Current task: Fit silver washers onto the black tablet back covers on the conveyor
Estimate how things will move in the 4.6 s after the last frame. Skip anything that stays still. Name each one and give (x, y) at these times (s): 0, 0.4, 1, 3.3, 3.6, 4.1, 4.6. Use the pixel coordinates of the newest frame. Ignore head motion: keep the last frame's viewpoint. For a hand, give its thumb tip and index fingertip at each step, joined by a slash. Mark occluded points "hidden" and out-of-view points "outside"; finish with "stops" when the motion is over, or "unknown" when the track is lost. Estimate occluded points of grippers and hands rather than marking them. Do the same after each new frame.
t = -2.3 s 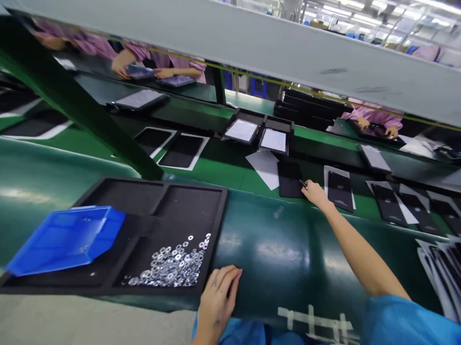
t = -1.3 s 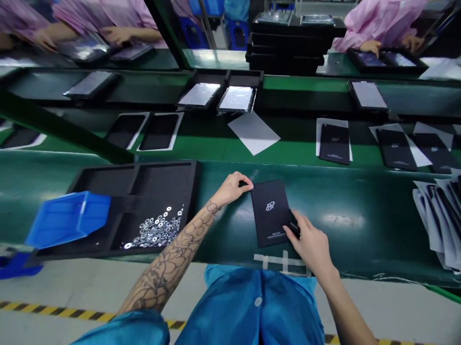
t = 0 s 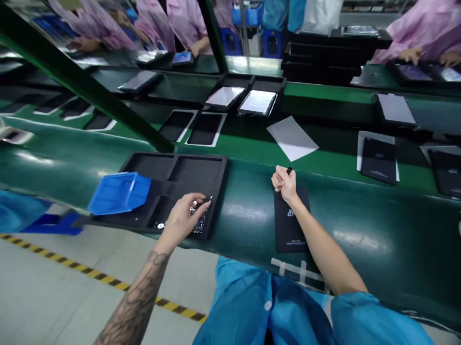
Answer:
black tablet back cover: hidden hidden hidden (425, 247) (275, 227) (297, 230) (280, 245)
black pen-like pressing tool: (287, 172) (282, 179) hidden outside (287, 228) (290, 232) (292, 236)
white protective sheet: hidden hidden hidden outside (275, 180) (296, 176) (296, 176)
silver washer: hidden hidden hidden hidden (235, 185) (259, 195) (265, 209)
left hand: (211, 203)/(206, 201) (204, 211)/(203, 214) (241, 219)/(241, 227) (274, 218)/(271, 221) (239, 188)/(237, 186) (255, 196)/(255, 194) (266, 210)/(265, 212)
right hand: (277, 165)/(284, 180) (269, 172)/(279, 189) unknown

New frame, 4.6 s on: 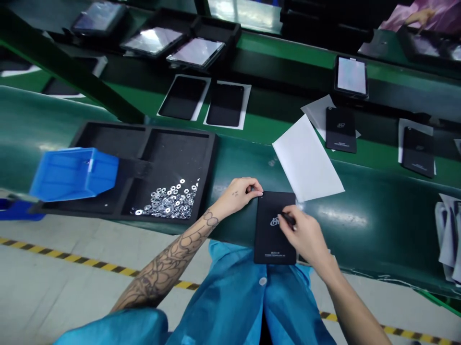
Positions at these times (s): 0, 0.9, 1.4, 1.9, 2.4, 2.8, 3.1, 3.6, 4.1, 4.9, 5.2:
black tablet back cover: (275, 227) (275, 228) (275, 228) (275, 228) (275, 228) (275, 228) (275, 228) (275, 228) (278, 226) (316, 119) (331, 132)
black pen-like pressing tool: (289, 219) (308, 159) (318, 181) (316, 187) (275, 182) (269, 187) (271, 193) (273, 197) (316, 197) (335, 134) (334, 135)
white protective sheet: (306, 161) (301, 120) (285, 118) stops
left hand: (262, 193)/(261, 195) (261, 197)/(260, 194) (261, 195)/(259, 192) (260, 192)/(273, 186) (217, 174)/(218, 167) (183, 184)/(184, 183) (181, 182)/(182, 184) (219, 207)/(231, 201) (266, 254)/(274, 252) (235, 206)/(238, 207) (235, 204)/(239, 205)
right hand: (285, 217)/(286, 214) (300, 135)/(304, 143) (318, 163)/(318, 173) (324, 164)/(325, 181) (260, 176)/(272, 192) (254, 178)/(267, 196) (255, 182)/(266, 201) (257, 183)/(266, 203) (300, 190)/(299, 205) (322, 113)/(327, 111) (332, 125)/(340, 124)

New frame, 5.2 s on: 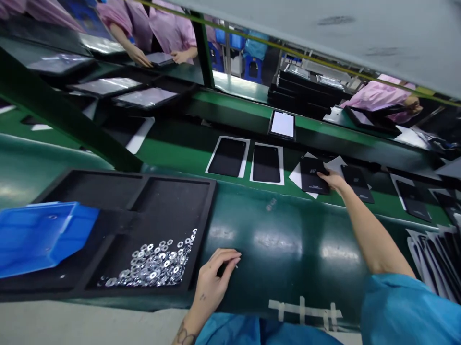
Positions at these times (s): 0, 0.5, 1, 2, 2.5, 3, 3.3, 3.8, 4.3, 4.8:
black tablet back cover: (314, 175) (331, 178) stops
black tablet back cover: (267, 163) (272, 165) (321, 210) (299, 244) (295, 249) (296, 259) (293, 255) (289, 256) (287, 260) (287, 260)
black pen-like pressing tool: (318, 181) (318, 185) (318, 191) (298, 255) (297, 255) (294, 258) (301, 258) (298, 262) (312, 227) (283, 217)
silver washer: (238, 261) (242, 258) (242, 261) hidden hidden hidden (281, 224) (275, 224) (276, 225) hidden
right hand: (315, 171)/(320, 170) (280, 165)/(283, 165) (317, 200)/(312, 197) (296, 256)/(298, 243) (294, 257)/(298, 247) (296, 261)/(298, 248) (303, 259)/(299, 244) (300, 261)/(296, 246) (299, 223)/(304, 239) (271, 208)/(279, 227)

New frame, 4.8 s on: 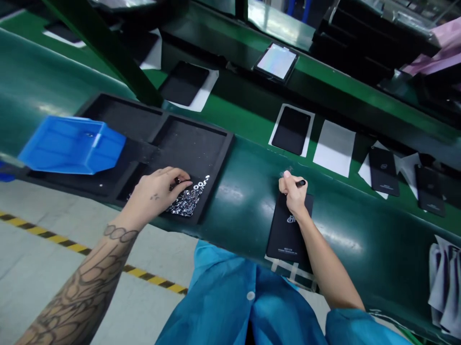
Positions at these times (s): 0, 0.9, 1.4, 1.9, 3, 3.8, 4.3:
black tablet back cover: (290, 228) (290, 228) (292, 225) (326, 195) (386, 173) stops
black tablet back cover: (291, 129) (291, 129) (291, 129) (291, 129) (340, 177) (292, 225) (292, 225)
black pen-like pressing tool: (297, 184) (293, 192) (342, 213) (358, 214) (361, 173) (346, 207) (347, 208)
silver washer: hidden hidden hidden (296, 214) (261, 219) (294, 192) (294, 193)
left hand: (190, 180)/(187, 180) (193, 181)/(185, 183) (283, 232)/(280, 238) (293, 216)/(293, 215) (262, 217)/(262, 217) (288, 188)/(287, 188) (288, 191)/(284, 188)
right hand: (287, 171)/(291, 194) (283, 178)/(289, 196) (326, 206)/(321, 203) (346, 203)/(349, 191) (352, 180)/(351, 181) (353, 193)/(346, 193) (351, 193)/(342, 193)

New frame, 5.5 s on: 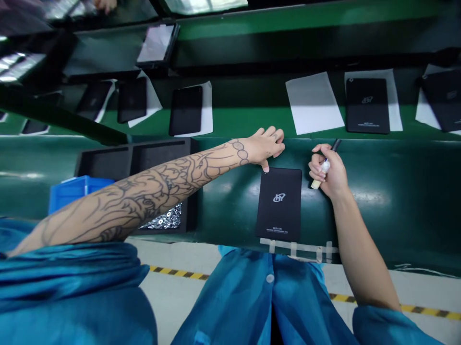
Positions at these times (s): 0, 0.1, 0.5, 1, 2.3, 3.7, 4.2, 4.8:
black tablet back cover: (279, 203) (279, 203) (279, 203) (279, 203) (278, 201) (356, 99) stops
black tablet back cover: (187, 109) (187, 109) (187, 109) (187, 109) (187, 109) (264, 107) (307, 122) (276, 210)
black pen-like pressing tool: (326, 165) (324, 164) (286, 157) (264, 158) (313, 205) hidden (328, 90) (269, 196)
silver washer: (265, 171) (265, 170) (254, 171) (254, 171) (254, 171) hidden hidden hidden
silver washer: hidden hidden hidden hidden hidden hidden (228, 206) (252, 177)
left hand: (275, 176)/(272, 156) (276, 176)/(272, 156) (224, 164)/(223, 158) (166, 214)/(172, 212) (267, 233)/(273, 231) (225, 220)/(231, 220) (226, 214)/(230, 210) (254, 177)/(253, 178)
right hand: (320, 147)/(317, 153) (323, 146)/(324, 158) (273, 142)/(287, 169) (243, 149)/(267, 170) (302, 203)/(306, 197) (275, 108)/(282, 103) (319, 95)/(318, 88) (267, 193)/(266, 192)

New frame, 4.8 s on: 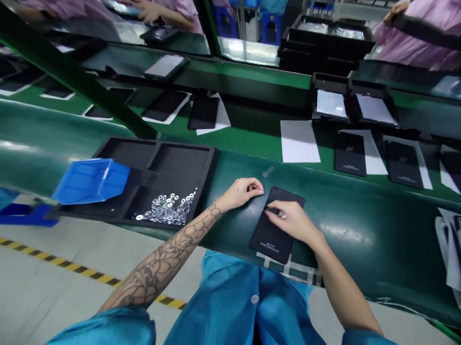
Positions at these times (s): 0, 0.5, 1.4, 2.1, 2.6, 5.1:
black tablet back cover: (203, 112) (203, 112) (203, 112) (203, 112) (203, 112) (242, 119)
black pen-like pressing tool: (274, 211) (333, 196) (312, 185) (281, 176) (284, 181) hidden
silver washer: (261, 191) (274, 191) (277, 190) hidden hidden hidden
left hand: (263, 191)/(261, 193) (274, 189)/(273, 189) (278, 192)/(278, 179) (167, 200)/(166, 201) (183, 192)/(183, 189) (224, 222)/(232, 218)
right hand: (274, 207)/(272, 207) (329, 182)/(327, 184) (313, 168)/(305, 181) (267, 168)/(282, 188) (270, 171)/(280, 190) (258, 130)/(260, 121)

